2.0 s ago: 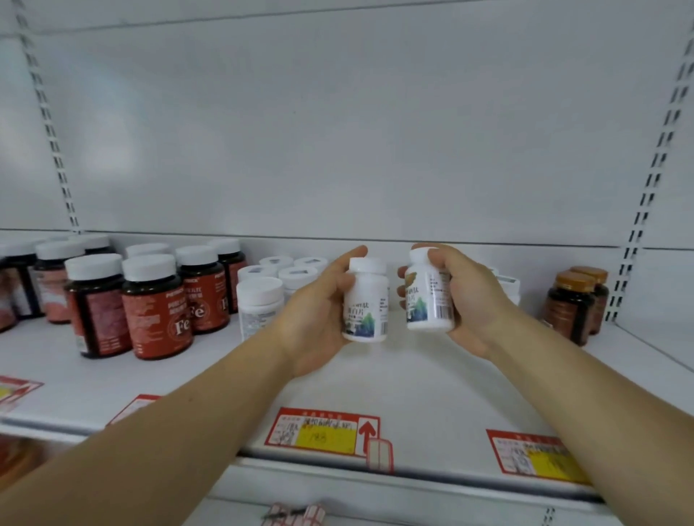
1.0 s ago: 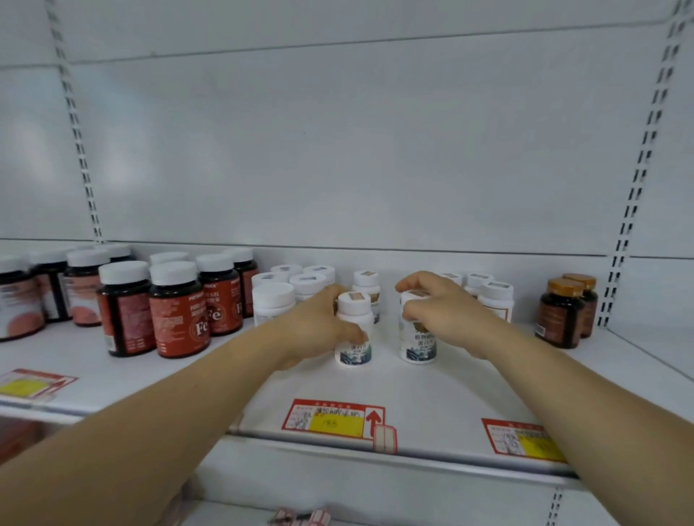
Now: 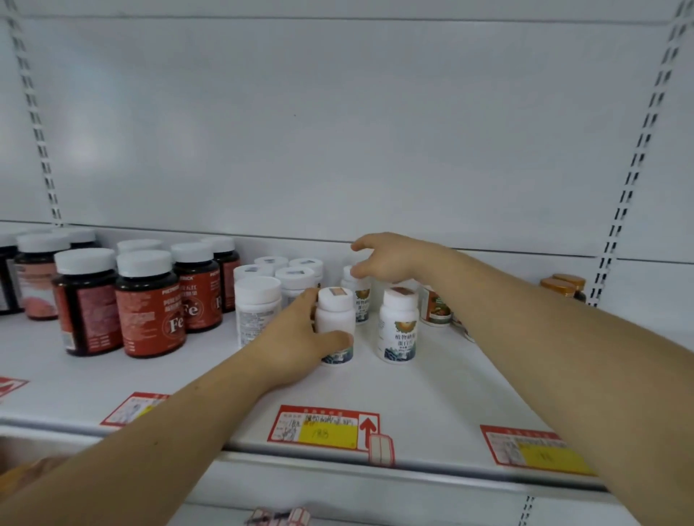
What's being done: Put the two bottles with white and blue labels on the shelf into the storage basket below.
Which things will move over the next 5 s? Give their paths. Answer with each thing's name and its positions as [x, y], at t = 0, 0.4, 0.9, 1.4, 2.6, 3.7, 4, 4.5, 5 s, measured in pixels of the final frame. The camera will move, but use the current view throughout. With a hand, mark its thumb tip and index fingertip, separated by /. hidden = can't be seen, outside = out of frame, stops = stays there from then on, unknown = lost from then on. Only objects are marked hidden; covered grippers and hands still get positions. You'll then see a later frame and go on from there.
white bottle with blue label: [335, 324] [335, 325] [334, 325] [335, 327] [335, 326] outside outside outside outside
white bottle with blue label: [398, 324] [398, 324] [398, 324] [398, 324] [383, 303] hidden hidden hidden hidden
white bottle with blue label: [357, 292] [376, 241] [406, 267] [422, 278] [363, 295] hidden hidden hidden hidden
left hand: [352, 336]/[340, 293] [353, 338]/[341, 292] [353, 341]/[337, 274] [354, 340]/[346, 284] [353, 344]/[343, 277] outside outside outside outside
right hand: [349, 270]/[351, 248] [386, 215]/[368, 198] [394, 226]/[380, 231] [414, 240]/[386, 250] [371, 296]/[366, 262] outside outside outside outside

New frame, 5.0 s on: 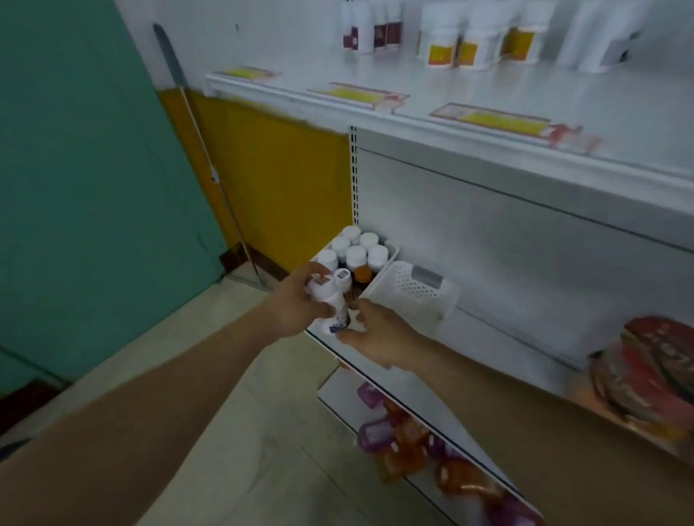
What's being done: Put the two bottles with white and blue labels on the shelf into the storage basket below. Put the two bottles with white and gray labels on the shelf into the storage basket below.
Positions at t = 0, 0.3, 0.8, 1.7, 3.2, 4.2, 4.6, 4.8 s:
white bottle with blue label: [330, 304] [312, 273] [326, 291] hidden hidden hidden hidden hidden
left hand: [335, 308]/[330, 275] [312, 280]/[318, 255] [325, 293]/[333, 282] [545, 359]/[600, 305] unknown
right hand: [338, 327]/[345, 296] [327, 306]/[348, 282] [332, 309]/[359, 284] [571, 348]/[647, 326] unknown

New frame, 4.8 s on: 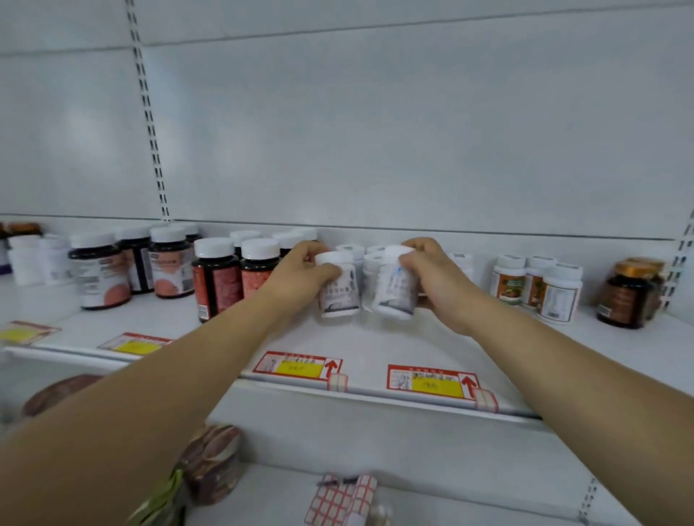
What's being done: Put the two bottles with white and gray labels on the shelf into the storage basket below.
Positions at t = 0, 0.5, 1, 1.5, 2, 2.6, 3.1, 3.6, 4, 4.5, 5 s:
white bottle with gray label: [395, 283] [406, 281] [405, 288] [398, 289] [398, 305] [398, 312] stops
white bottle with gray label: [337, 284] [337, 285] [333, 289] [332, 290] [335, 295] [339, 297] [327, 277] [312, 262] [308, 261] [316, 262] [321, 302]
white bottle with gray label: [371, 280] [371, 280] [371, 280] [371, 280] [371, 280] [371, 280] [378, 236] [399, 226] [390, 222] [385, 230] [385, 249]
left hand: [337, 266]/[334, 250] [333, 261]/[336, 238] [323, 252]/[342, 244] [329, 255]/[351, 251] [342, 286]/[333, 244] [352, 298]/[339, 256] [317, 266]/[327, 242] [300, 232]/[328, 232] [302, 225]/[328, 236] [298, 228]/[311, 211] [329, 295]/[334, 253]
right hand: [399, 258]/[394, 251] [397, 245]/[387, 250] [402, 251]/[386, 251] [396, 259]/[390, 244] [387, 283]/[385, 257] [383, 226]/[389, 218] [394, 211]/[387, 215] [397, 185]/[380, 201] [376, 176]/[369, 192] [390, 196]/[380, 186] [372, 239]/[376, 209]

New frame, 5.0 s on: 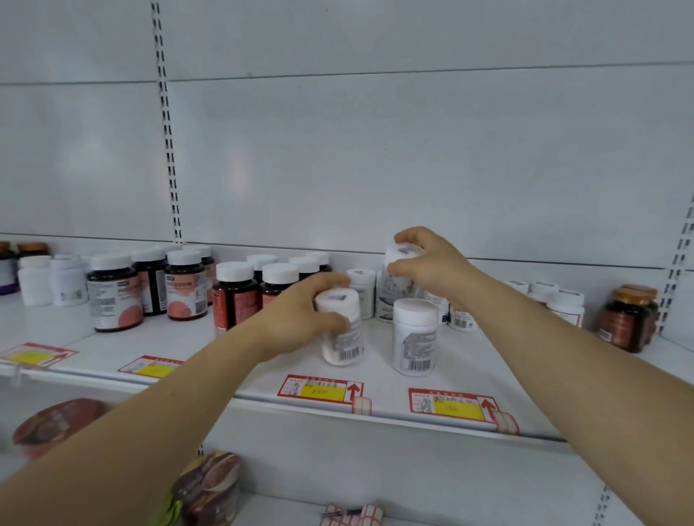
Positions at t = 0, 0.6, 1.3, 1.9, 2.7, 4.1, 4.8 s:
white bottle with gray label: [400, 275] [393, 301] [396, 306] stops
white bottle with gray label: [362, 291] [362, 291] [366, 284] [383, 228] [334, 256] [324, 259] [334, 325]
white bottle with gray label: [383, 298] [391, 272] [397, 249] [438, 223] [421, 244] [407, 247] [399, 262]
left hand: [351, 320]/[355, 279] [367, 280]/[366, 251] [366, 281]/[365, 255] [377, 214]/[379, 206] [325, 223]/[357, 233] [306, 226]/[330, 238] [348, 319]/[342, 284]
right hand: [389, 266]/[392, 238] [381, 269]/[393, 258] [403, 224]/[401, 231] [457, 200]/[444, 209] [427, 202]/[404, 212] [419, 208]/[406, 224] [400, 241]/[411, 222]

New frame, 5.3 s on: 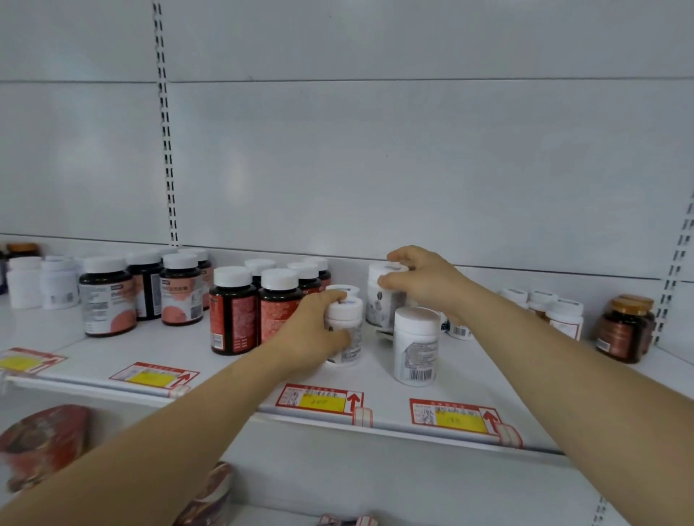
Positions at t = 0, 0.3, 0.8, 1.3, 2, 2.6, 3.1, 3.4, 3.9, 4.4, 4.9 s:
white bottle with gray label: [416, 346] [416, 346] [416, 346] [416, 346] [416, 346] [472, 338] [464, 329] stops
white bottle with gray label: [399, 315] [399, 315] [399, 315] [399, 315] [399, 315] [399, 315] [399, 315] [402, 316] [406, 318] [397, 294] [416, 277]
white bottle with gray label: [345, 330] [346, 329] [355, 325] [354, 322] [355, 321] [357, 329] [349, 328] [350, 326] [352, 297] stops
white bottle with gray label: [385, 295] [381, 318] [386, 322] [386, 322] [386, 322] [388, 321] [381, 318] [386, 336] [378, 339] [375, 336] [381, 326]
left hand: [352, 334]/[346, 289] [349, 346]/[350, 292] [359, 341]/[355, 284] [369, 323]/[382, 284] [379, 318]/[377, 284] [387, 317]/[384, 282] [374, 310]/[371, 276] [364, 334]/[368, 280] [383, 344]/[382, 294] [374, 337]/[375, 294] [383, 332]/[364, 278]
right hand: [379, 277]/[384, 255] [374, 303]/[375, 279] [398, 272]/[398, 267] [394, 275]/[400, 277] [392, 286]/[405, 294] [422, 295]/[425, 275] [393, 304]/[368, 283] [385, 323]/[383, 305] [391, 316]/[379, 296] [398, 296]/[396, 277] [404, 298]/[420, 246]

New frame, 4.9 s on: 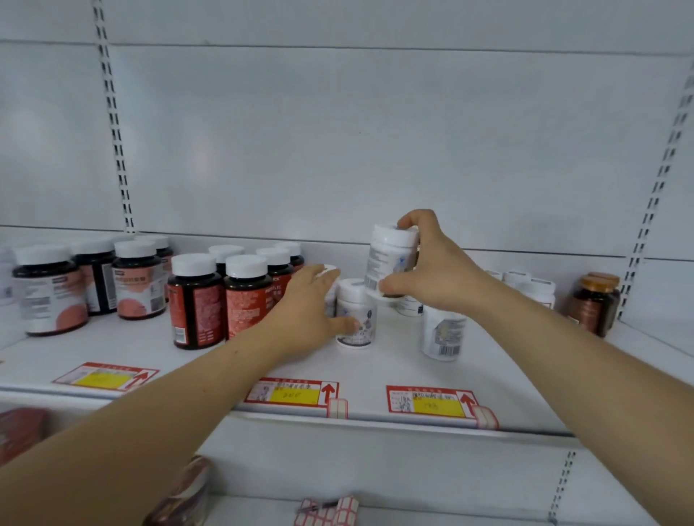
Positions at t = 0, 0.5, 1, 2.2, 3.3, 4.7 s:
white bottle with gray label: [444, 330] [444, 330] [444, 330] outside outside outside
white bottle with gray label: [391, 260] [365, 326] [357, 304] hidden hidden hidden
white bottle with gray label: [329, 289] [325, 309] [331, 302] hidden hidden hidden
white bottle with gray label: [356, 313] [350, 280] [350, 280] hidden hidden hidden
left hand: [359, 319]/[338, 264] [318, 319]/[324, 265] [323, 312]/[332, 266] outside outside outside
right hand: [380, 284]/[396, 228] [354, 346]/[362, 285] [359, 316]/[365, 269] outside outside outside

